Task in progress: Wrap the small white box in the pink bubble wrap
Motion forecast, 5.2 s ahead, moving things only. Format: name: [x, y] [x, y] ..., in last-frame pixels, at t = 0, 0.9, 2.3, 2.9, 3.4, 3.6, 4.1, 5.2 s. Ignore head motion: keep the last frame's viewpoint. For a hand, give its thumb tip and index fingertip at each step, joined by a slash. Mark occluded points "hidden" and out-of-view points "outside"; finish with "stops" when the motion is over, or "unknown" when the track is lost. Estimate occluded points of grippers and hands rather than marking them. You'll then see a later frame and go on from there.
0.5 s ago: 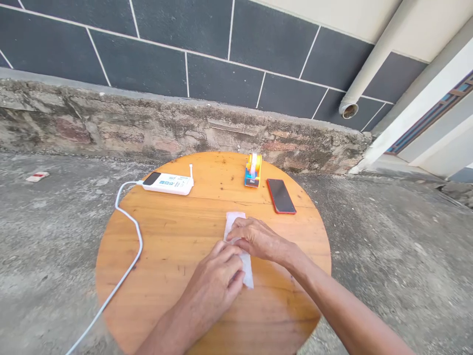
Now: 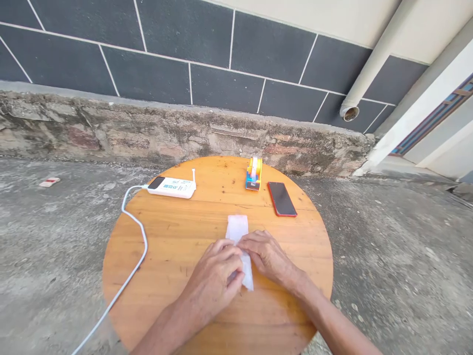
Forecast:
pink bubble wrap: [240, 251] [241, 250] [237, 260] [236, 270] [235, 264] [235, 263] [231, 274] [220, 297]
small white box: hidden hidden [238, 273] [239, 280] [235, 260] [234, 259] [232, 274] [220, 296]
left hand: [237, 268]/[240, 279] [236, 270]/[239, 280] [236, 280]/[245, 272] [231, 279]/[236, 268] [228, 266]/[233, 256] [228, 259]/[232, 255] [225, 265]/[227, 251] [215, 304]/[223, 292]
right hand: [247, 248]/[236, 251] [244, 285]/[241, 253] [240, 287]/[237, 268] [237, 298]/[234, 276] unknown

